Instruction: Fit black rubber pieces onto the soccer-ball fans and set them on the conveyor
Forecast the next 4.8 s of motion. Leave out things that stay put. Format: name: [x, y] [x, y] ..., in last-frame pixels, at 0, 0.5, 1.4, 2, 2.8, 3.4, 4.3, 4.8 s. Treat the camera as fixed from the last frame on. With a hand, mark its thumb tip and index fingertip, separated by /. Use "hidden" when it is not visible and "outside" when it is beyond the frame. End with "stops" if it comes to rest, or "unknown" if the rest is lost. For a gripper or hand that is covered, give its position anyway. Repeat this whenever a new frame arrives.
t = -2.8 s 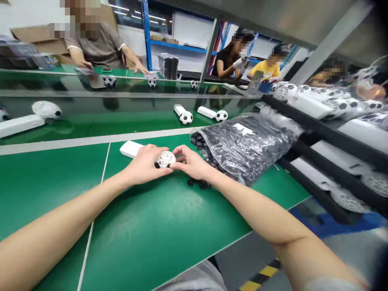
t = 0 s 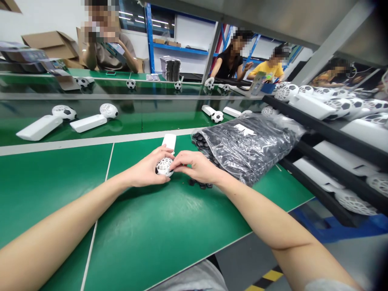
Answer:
white soccer-ball handheld fan: [166, 158] [166, 157] [167, 156] [170, 160] [165, 159] [21, 106] [85, 112] [85, 112]
white soccer-ball handheld fan: [95, 119] [95, 119] [95, 119] [95, 119] [95, 119] [95, 119] [173, 103] [155, 148]
left hand: [169, 179]/[176, 163] [172, 176]/[177, 158] [173, 176]/[174, 154] [163, 176]/[172, 157] [169, 173]/[172, 158] [49, 122]/[31, 117] [158, 121]/[155, 112] [131, 169]/[138, 148]
right hand: [174, 170]/[169, 172] [170, 173]/[174, 164] [201, 150]/[201, 148] [176, 167]/[171, 168] [168, 167]/[173, 161] [212, 158]/[202, 155] [207, 152]/[201, 153] [200, 158]/[195, 157]

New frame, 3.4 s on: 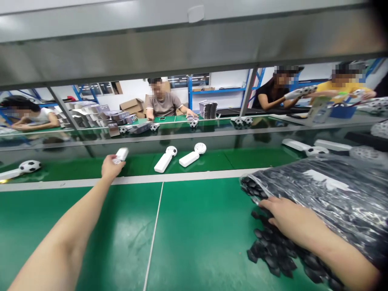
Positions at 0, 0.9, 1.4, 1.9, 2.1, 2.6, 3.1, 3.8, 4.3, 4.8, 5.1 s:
white soccer-ball handheld fan: [120, 157] [163, 174] stops
white soccer-ball handheld fan: [193, 154] [218, 154] [227, 217] [220, 216] [214, 219] [216, 221] [215, 220] [220, 223] [220, 217] [219, 216] [224, 221]
small black rubber piece: hidden hidden [251, 212] [248, 213] [248, 213] [233, 214] [226, 216] [218, 218] [211, 214] stops
left hand: [126, 162]/[118, 158] [202, 160]/[198, 151] [181, 217]/[186, 192] [216, 192]/[208, 182] [223, 195]/[211, 191] [224, 225]/[215, 189] [230, 228]/[220, 198] [222, 226]/[218, 195] [204, 208]/[222, 194] [206, 211]/[222, 194] [230, 210]/[224, 207]
right hand: [276, 217]/[259, 208] [269, 208]/[259, 208] [258, 214]/[250, 211] [252, 212]/[250, 214] [249, 211]/[249, 213] [236, 215]/[235, 216] [222, 219]/[226, 213] [237, 203]/[237, 201] [246, 213]/[245, 215] [238, 208]/[235, 210] [236, 208]/[228, 207]

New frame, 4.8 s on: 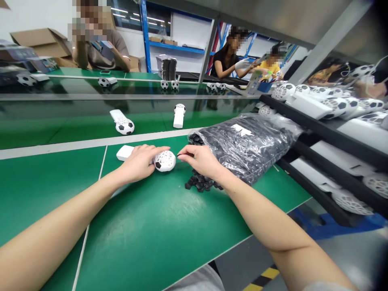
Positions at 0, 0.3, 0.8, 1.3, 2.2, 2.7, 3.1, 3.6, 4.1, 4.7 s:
white soccer-ball handheld fan: [152, 158] [151, 160] [151, 158] [152, 157] [151, 157] [152, 156] [152, 157] [157, 157] [156, 156] [159, 157]
left hand: [154, 165]/[169, 149] [171, 158]/[168, 157] [172, 165]/[167, 152] [170, 173]/[166, 152] [173, 169]/[166, 155] [172, 172]/[167, 154] [172, 170]/[167, 154] [170, 178]/[171, 155] [166, 175]/[169, 156] [168, 177]/[172, 159]
right hand: [180, 157]/[178, 159] [177, 156]/[171, 157] [178, 156]/[169, 153] [180, 154]/[178, 155] [169, 167]/[168, 153] [167, 168]/[167, 153] [166, 166]/[165, 153] [198, 148]/[193, 147] [197, 155]/[193, 154] [178, 162]/[172, 163]

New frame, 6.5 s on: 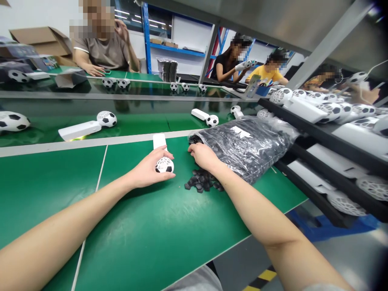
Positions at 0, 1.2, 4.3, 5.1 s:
white soccer-ball handheld fan: [162, 157] [168, 159] [172, 153] [91, 121]
left hand: [174, 176]/[174, 161] [157, 174]/[171, 160] [168, 203]/[183, 166] [94, 136]/[93, 123]
right hand: [193, 153]/[188, 152] [187, 152]/[184, 152] [198, 146]/[196, 145] [202, 152]/[201, 154]

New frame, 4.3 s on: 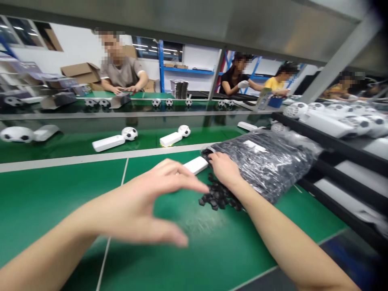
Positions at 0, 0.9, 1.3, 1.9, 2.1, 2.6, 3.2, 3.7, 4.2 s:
white soccer-ball handheld fan: [189, 170] [119, 138] [104, 133] stops
white soccer-ball handheld fan: [30, 133] [30, 133] [30, 133] [69, 127] [64, 131] [99, 159] [117, 174] [139, 179] [168, 176]
small black rubber piece: hidden hidden hidden hidden hidden hidden hidden [207, 158] [197, 166]
left hand: [186, 219]/[200, 182] [120, 151]/[120, 140] [88, 128]/[85, 127] [74, 140]/[65, 130] [70, 140]/[58, 136] [105, 178]/[113, 157] [125, 176]/[124, 160] [148, 174]/[136, 163] [184, 182]/[173, 166]
right hand: [212, 161]/[209, 160] [215, 167]/[214, 168] [213, 169]/[211, 169] [213, 170]/[212, 170] [213, 169]/[212, 170] [212, 165]/[210, 161] [211, 164]/[210, 162] [212, 161]/[207, 161] [199, 166]/[196, 166]

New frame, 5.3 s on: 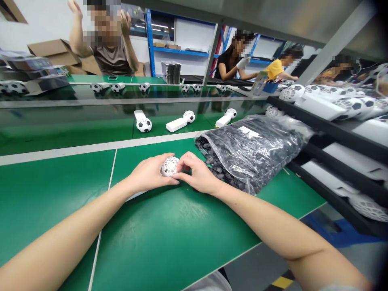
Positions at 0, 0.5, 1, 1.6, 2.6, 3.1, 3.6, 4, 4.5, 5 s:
white soccer-ball handheld fan: [160, 171] [160, 171] [160, 172] [160, 172] [160, 172] [161, 174] [153, 165] [154, 163] [157, 163] [157, 162]
small black rubber piece: hidden hidden hidden hidden hidden [173, 174] [160, 172] stops
left hand: [179, 182]/[175, 155] [180, 180]/[173, 155] [177, 186]/[174, 154] [175, 180]/[172, 154] [176, 179]/[175, 156] [176, 179]/[175, 156] [155, 170]/[173, 154] [156, 168]/[170, 155] [176, 183]/[173, 158] [179, 176]/[174, 160]
right hand: [175, 176]/[179, 173] [177, 176]/[170, 178] [173, 178]/[172, 179] [174, 176]/[174, 176] [174, 173]/[171, 156] [186, 160]/[185, 156] [205, 159]/[206, 158] [190, 161]/[189, 162] [179, 172]/[174, 173] [175, 172]/[171, 155]

